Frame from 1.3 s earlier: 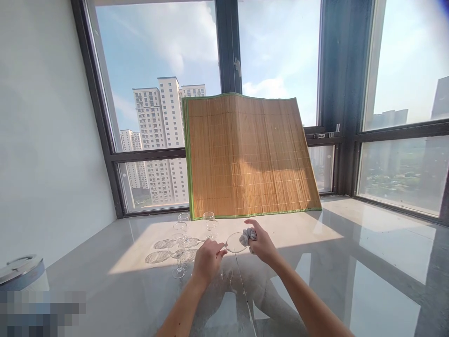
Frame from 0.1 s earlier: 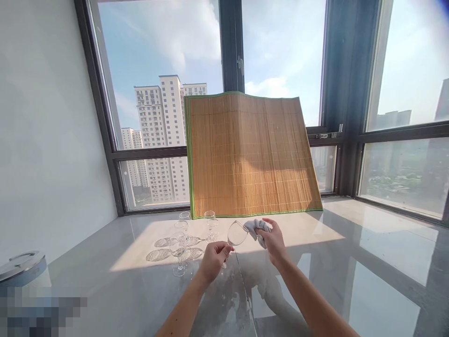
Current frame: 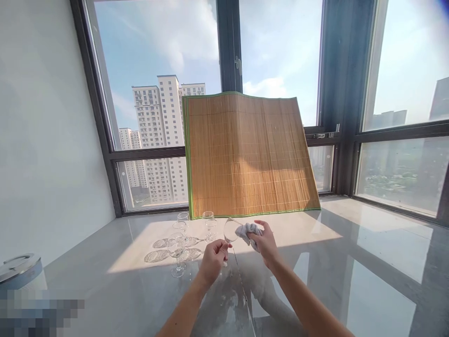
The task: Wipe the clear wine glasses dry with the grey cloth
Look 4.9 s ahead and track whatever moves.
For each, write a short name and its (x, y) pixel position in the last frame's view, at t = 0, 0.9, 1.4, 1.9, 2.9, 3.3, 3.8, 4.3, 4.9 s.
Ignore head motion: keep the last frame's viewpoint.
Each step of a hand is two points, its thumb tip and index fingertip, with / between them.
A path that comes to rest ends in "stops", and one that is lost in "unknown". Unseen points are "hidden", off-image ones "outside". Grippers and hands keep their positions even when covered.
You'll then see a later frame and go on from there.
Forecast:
grey cloth: (249, 232) (238, 257) (247, 232) (240, 238) (232, 269) (227, 274) (225, 269) (246, 250) (250, 242)
clear wine glass: (231, 233) (212, 230) (228, 236) (228, 238) (228, 240) (228, 242) (230, 239) (256, 228) (261, 223)
clear wine glass: (177, 250) (177, 250) (177, 250) (177, 250) (177, 250) (177, 250) (177, 250) (200, 244) (227, 246)
left hand: (229, 242)/(232, 251) (224, 240)/(232, 242) (228, 250)/(230, 256) (226, 251)/(228, 257) (208, 247)/(208, 254) (186, 236)/(176, 228) (178, 233)/(164, 227) (202, 237)/(189, 229) (226, 252)/(218, 237)
right hand: (247, 234)/(253, 223) (235, 259)/(228, 244) (245, 236)/(249, 217) (241, 243)/(240, 224) (240, 278)/(222, 258) (242, 285)/(221, 252) (239, 276)/(224, 247) (256, 257)/(248, 234) (260, 251)/(251, 233)

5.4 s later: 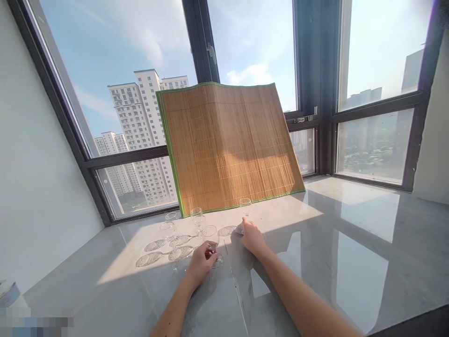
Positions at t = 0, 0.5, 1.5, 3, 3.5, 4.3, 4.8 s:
grey cloth: (240, 229) (236, 231) (229, 227) (226, 237) (232, 226) (225, 228) (209, 254)
clear wine glass: (211, 239) (211, 231) (215, 239) (215, 239) (220, 241) (216, 237) (205, 245)
left hand: (218, 253)/(217, 246) (208, 243)/(211, 238) (206, 243)/(211, 238) (204, 247)/(212, 243) (210, 248)/(215, 250) (212, 246)/(210, 254) (213, 255)/(217, 254)
right hand: (249, 236)/(242, 221) (244, 240)/(237, 223) (233, 232)/(230, 215) (225, 239)/(222, 221) (231, 227)/(235, 214) (227, 231)/(229, 212) (220, 261)/(205, 239)

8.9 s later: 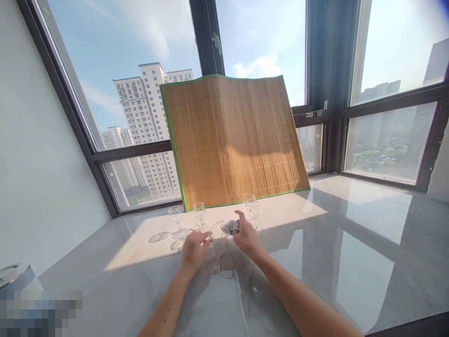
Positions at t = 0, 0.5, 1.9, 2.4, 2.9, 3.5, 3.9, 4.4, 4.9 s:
grey cloth: (231, 227) (231, 225) (231, 226) (229, 228) (215, 253) (211, 262) (218, 254) (242, 244) (243, 240)
clear wine glass: (219, 232) (219, 235) (218, 233) (213, 230) (213, 229) (217, 228) (229, 227) (258, 223) (260, 222)
left hand: (209, 239)/(212, 236) (209, 242)/(207, 248) (219, 242)/(214, 251) (216, 248)/(218, 248) (192, 238)/(197, 240) (196, 237)/(197, 229) (202, 245)/(208, 236) (205, 247)/(209, 237) (206, 246)/(209, 237)
right hand: (238, 233)/(235, 213) (234, 229)/(234, 212) (232, 231)/(233, 216) (232, 234)/(233, 217) (223, 260)/(208, 239) (223, 270)/(209, 241) (227, 263)/(220, 236) (251, 250)/(246, 230) (253, 246)/(248, 229)

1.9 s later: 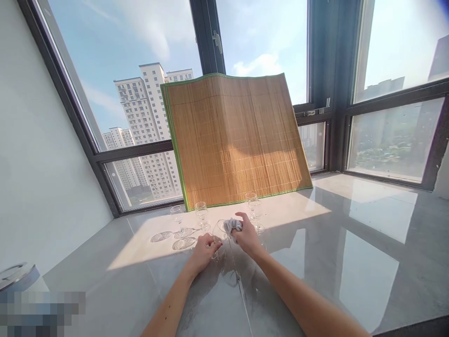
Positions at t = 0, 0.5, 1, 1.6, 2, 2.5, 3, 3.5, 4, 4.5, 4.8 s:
grey cloth: (233, 226) (231, 227) (217, 252) (214, 261) (220, 253) (244, 243) (245, 239) (244, 238) (244, 236) stops
clear wine glass: (220, 232) (215, 229) (215, 228) (219, 228) (231, 226) (260, 222) (262, 221) (261, 219) (259, 217) stops
left hand: (221, 242)/(216, 250) (218, 248)/(220, 248) (194, 237)/(199, 239) (198, 237)/(199, 229) (204, 245)/(209, 235) (207, 246)/(211, 236) stops
right hand: (234, 230)/(234, 215) (234, 233)/(234, 216) (225, 259)/(210, 238) (225, 269)/(211, 240) (229, 263)/(222, 235) (253, 249)/(248, 230) (255, 246)/(250, 228) (254, 244)/(249, 226) (253, 242)/(248, 224) stops

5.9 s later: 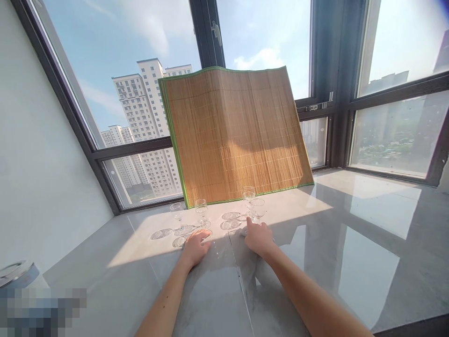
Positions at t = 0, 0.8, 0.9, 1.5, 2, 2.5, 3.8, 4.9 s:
grey cloth: (244, 231) (243, 231) (240, 225) (261, 183) (254, 193) (254, 193) (219, 242) (231, 211)
clear wine glass: (202, 217) (202, 217) (202, 217) (202, 217) (202, 217) (202, 217) (204, 230) (218, 228)
right hand: (252, 237)/(248, 219) (251, 235)/(246, 218) (248, 233)/(239, 218) (263, 183)/(255, 169) (255, 195)/(248, 191) (258, 194)/(247, 191) (226, 251)/(216, 221) (230, 216)/(237, 198)

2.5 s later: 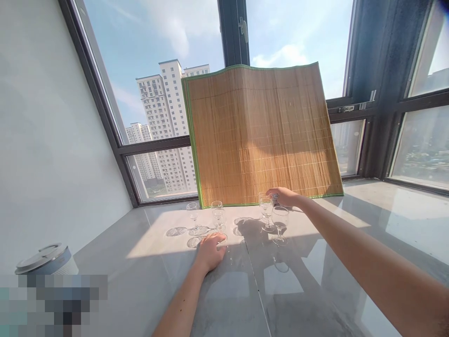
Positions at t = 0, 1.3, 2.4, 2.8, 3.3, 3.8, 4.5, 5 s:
grey cloth: (274, 199) (236, 248) (251, 217) (241, 225) (250, 221) (240, 228) (245, 226) (246, 223)
clear wine glass: (218, 220) (220, 233) (235, 233) (235, 235) (238, 230) (229, 225) (237, 236) (226, 224)
left hand: (223, 249)/(228, 239) (221, 239)/(219, 233) (226, 242)/(229, 240) (224, 241)/(227, 237) (230, 239)/(232, 235) (223, 236)/(226, 237) (222, 238)/(230, 239) (221, 233)/(223, 233)
right hand: (280, 200)/(266, 196) (243, 259)/(233, 225) (250, 223)/(258, 203) (242, 230)/(241, 213) (253, 226)/(255, 210) (242, 234)/(243, 214) (249, 230)/(246, 213) (247, 223)/(251, 210)

